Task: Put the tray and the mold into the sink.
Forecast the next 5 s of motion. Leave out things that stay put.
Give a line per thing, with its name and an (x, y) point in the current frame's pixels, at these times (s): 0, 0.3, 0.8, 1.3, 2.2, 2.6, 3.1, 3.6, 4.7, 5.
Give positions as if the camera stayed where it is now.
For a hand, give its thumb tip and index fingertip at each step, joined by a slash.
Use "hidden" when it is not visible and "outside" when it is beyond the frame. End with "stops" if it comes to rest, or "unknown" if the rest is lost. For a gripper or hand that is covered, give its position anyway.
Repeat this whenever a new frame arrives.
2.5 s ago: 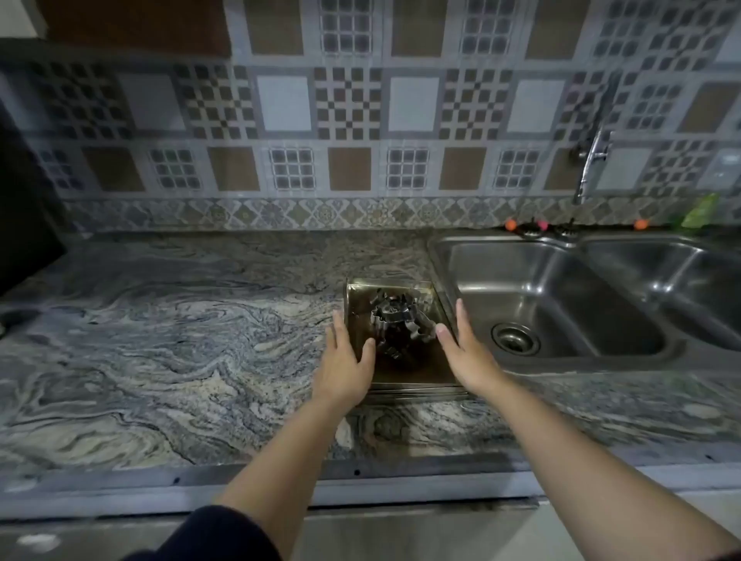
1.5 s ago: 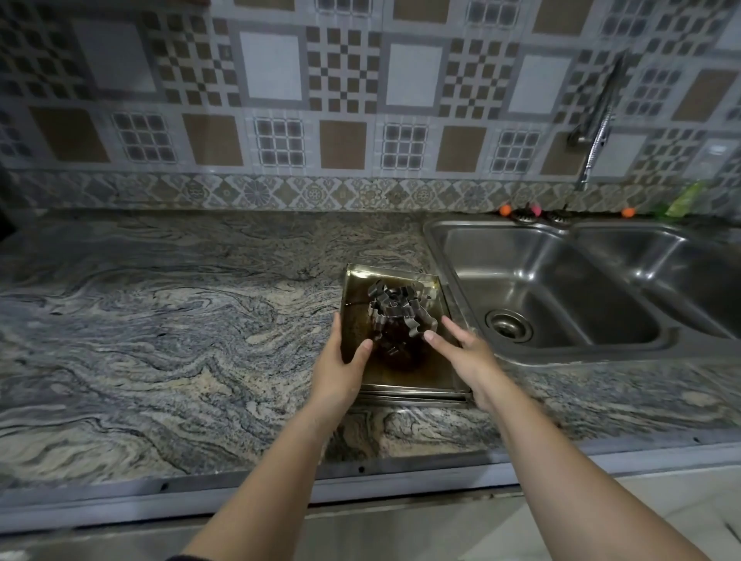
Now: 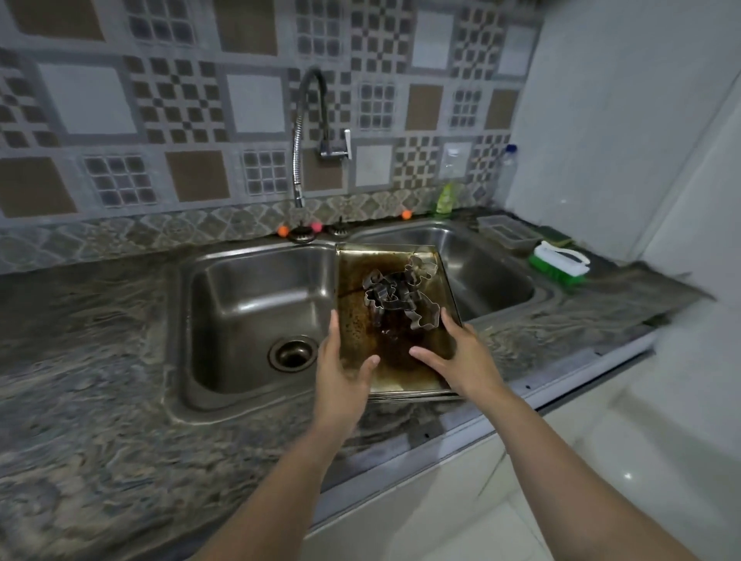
stained metal baking tray: (396, 320) (418, 288) (438, 277) (436, 297) (439, 322) stops
bunch of metal cookie molds: (399, 298) (443, 243) (478, 213) (512, 211) (505, 214) (483, 229) (487, 219) (454, 206) (477, 209) (477, 209)
left hand: (380, 353)/(335, 307) (408, 308)/(371, 270) (434, 289)/(399, 259) (439, 307)/(398, 292) (439, 308)/(420, 270) (433, 308)/(425, 294) (430, 296)/(424, 286) (405, 267)/(400, 251) (403, 308)/(386, 302) (402, 305)/(388, 295)
right hand: (409, 346)/(444, 306) (432, 303)/(457, 277) (455, 279)/(465, 263) (454, 294)/(456, 284) (456, 306)/(441, 281) (444, 315)/(428, 293) (438, 298)/(429, 285) (418, 272)/(406, 249) (439, 304)/(434, 279) (438, 307)/(434, 281)

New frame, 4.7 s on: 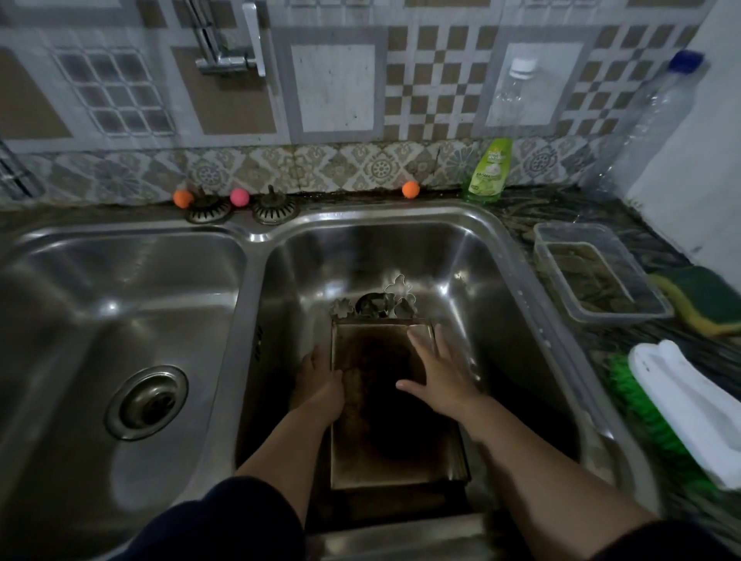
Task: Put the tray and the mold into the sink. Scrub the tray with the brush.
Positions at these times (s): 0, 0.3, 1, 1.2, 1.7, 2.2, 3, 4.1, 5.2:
stained metal baking tray: (391, 403) (392, 400) (403, 383) (414, 359) (475, 317) (463, 299) (447, 280) (430, 282) (429, 231)
white scrub brush with green bristles: (683, 414) (683, 414) (683, 414) (683, 414) (653, 392) (619, 279) (575, 232) (380, 190) (457, 130)
left hand: (338, 368)/(322, 343) (334, 365)/(324, 336) (357, 334)/(351, 294) (358, 309)/(349, 267) (412, 256)/(401, 210) (393, 241)/(374, 195) (374, 237)/(358, 191) (347, 220)/(332, 174) (382, 187)/(358, 118)
right hand: (398, 381)/(411, 325) (395, 385)/(412, 329) (405, 375)/(413, 327) (456, 355)/(461, 298) (634, 404)/(644, 350) (607, 278)/(620, 236) (563, 225)/(574, 194) (383, 192)/(363, 145) (439, 67)/(462, 54)

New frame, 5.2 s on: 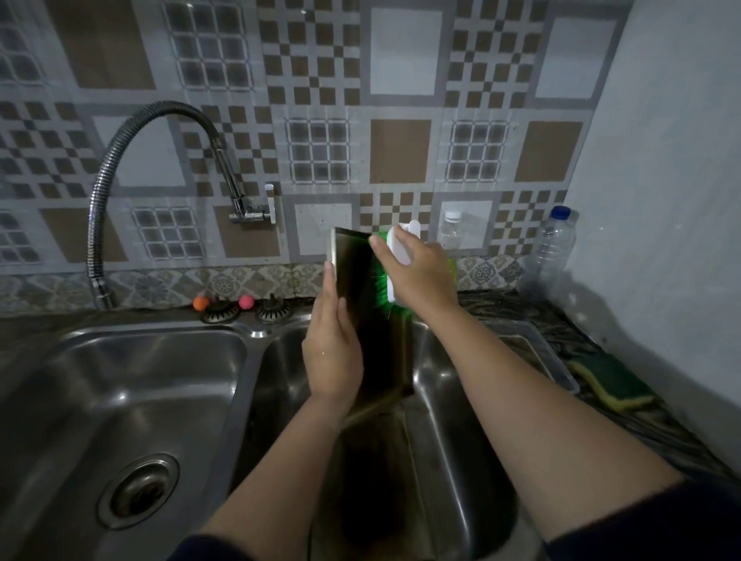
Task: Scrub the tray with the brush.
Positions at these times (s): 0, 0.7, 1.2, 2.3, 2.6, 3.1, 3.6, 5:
stained metal baking tray: (373, 330) (356, 341) (353, 387) (354, 315) (343, 323) (291, 276) (162, 379) (147, 489)
white scrub brush with green bristles: (397, 264) (405, 278) (433, 308) (387, 318) (401, 315) (324, 259) (192, 300) (228, 415)
left hand: (345, 302)/(330, 263) (319, 340)/(302, 310) (316, 384)/(294, 340) (336, 316)/(309, 275) (324, 327)/(290, 285) (265, 345)/(276, 280) (103, 361)/(92, 318) (107, 492)/(86, 444)
right hand: (376, 236)/(396, 222) (395, 251)/(395, 229) (415, 287)/(428, 271) (377, 316)/(384, 279) (391, 310)/(395, 278) (299, 206)/(330, 218) (196, 265)/(217, 235) (224, 405)/(258, 369)

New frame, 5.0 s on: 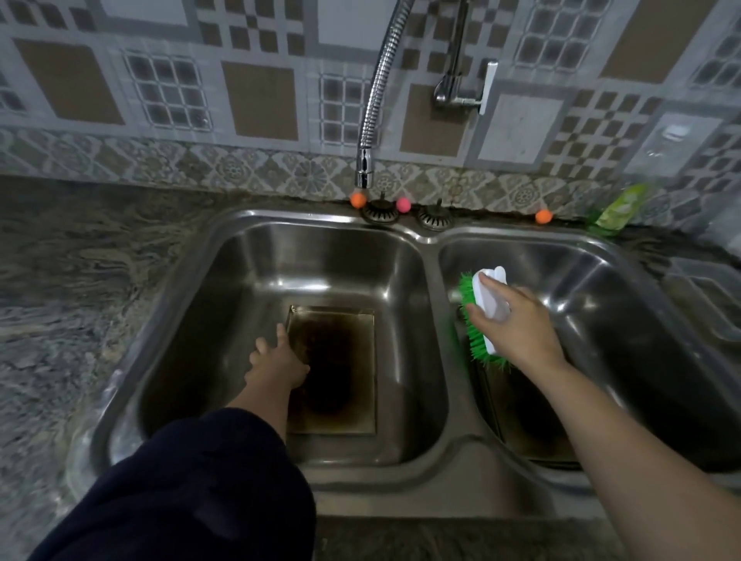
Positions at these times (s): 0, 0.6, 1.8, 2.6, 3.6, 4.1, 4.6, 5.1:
stained metal baking tray: (533, 416) (533, 416) (514, 400) (565, 364) (621, 272) (670, 276) (711, 284) (677, 288)
white scrub brush with green bristles: (486, 315) (622, 309) (708, 297) (638, 295) (606, 214) (658, 215) (724, 236) (734, 233)
left hand: (308, 366)/(277, 322) (503, 297)/(499, 275) (474, 372)/(461, 366) (522, 329)/(512, 306) (554, 243)/(540, 207) (618, 257)/(641, 206) (641, 278)/(627, 239) (608, 275)/(560, 231)
right hand: (467, 304)/(480, 274) (603, 299)/(616, 264) (702, 287)/(698, 270) (634, 288)/(627, 263) (604, 202)/(608, 172) (657, 185)/(648, 175) (731, 192)/(724, 168) outside/(724, 174)

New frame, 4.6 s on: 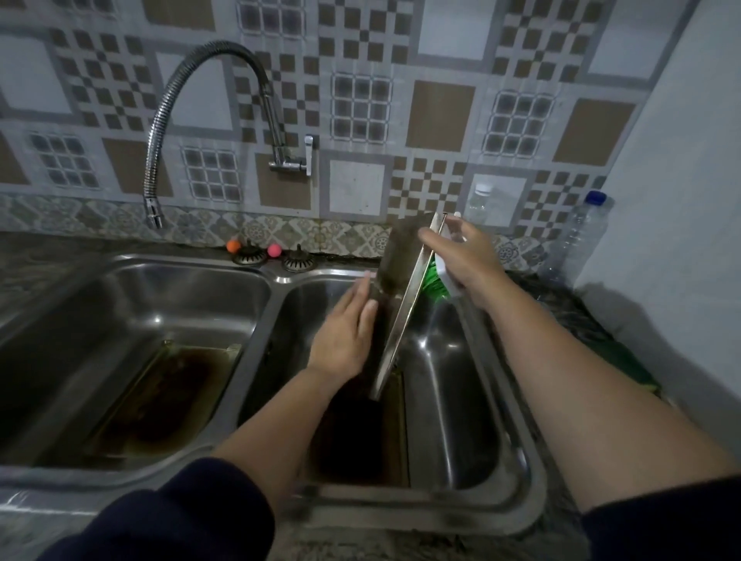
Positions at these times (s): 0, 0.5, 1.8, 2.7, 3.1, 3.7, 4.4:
stained metal baking tray: (399, 303) (375, 307) (249, 242) (218, 298) (205, 337) (205, 397) (192, 390)
white scrub brush with green bristles: (442, 266) (457, 265) (238, 228) (273, 237) (256, 275) (255, 305) (289, 307)
left hand: (374, 302)/(370, 269) (338, 298)/(319, 263) (228, 258)/(207, 201) (176, 286)/(166, 252) (141, 323)/(127, 293) (159, 396)/(142, 350) (211, 303)/(211, 298)
right hand: (422, 229)/(442, 212) (439, 229)/(452, 217) (220, 222)/(243, 185) (262, 211)/(281, 196) (235, 268)/(262, 240) (243, 303)/(259, 271) (275, 307)/(291, 275)

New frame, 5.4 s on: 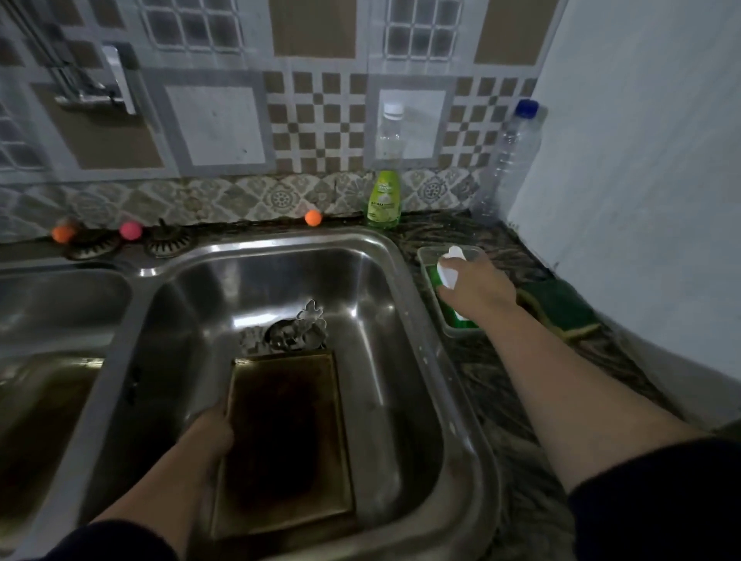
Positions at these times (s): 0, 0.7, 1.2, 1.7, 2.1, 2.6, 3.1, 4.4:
stained metal baking tray: (284, 440) (277, 427) (255, 398) (143, 290) (95, 253) (132, 280) (230, 260) (99, 266)
white scrub brush with green bristles: (452, 287) (455, 282) (319, 289) (188, 316) (161, 290) (241, 292) (304, 149) (167, 308)
left hand: (247, 426)/(235, 408) (232, 397)/(223, 362) (225, 352)/(216, 311) (123, 274)/(93, 227) (105, 242)/(69, 188) (132, 251)/(94, 193) (260, 269)/(241, 201) (124, 247)/(64, 187)
right hand: (439, 281)/(442, 255) (439, 278)/(447, 250) (300, 289)/(307, 246) (167, 344)/(165, 282) (142, 321)/(134, 251) (229, 320)/(218, 260) (216, 84)/(316, 63) (136, 327)/(151, 256)

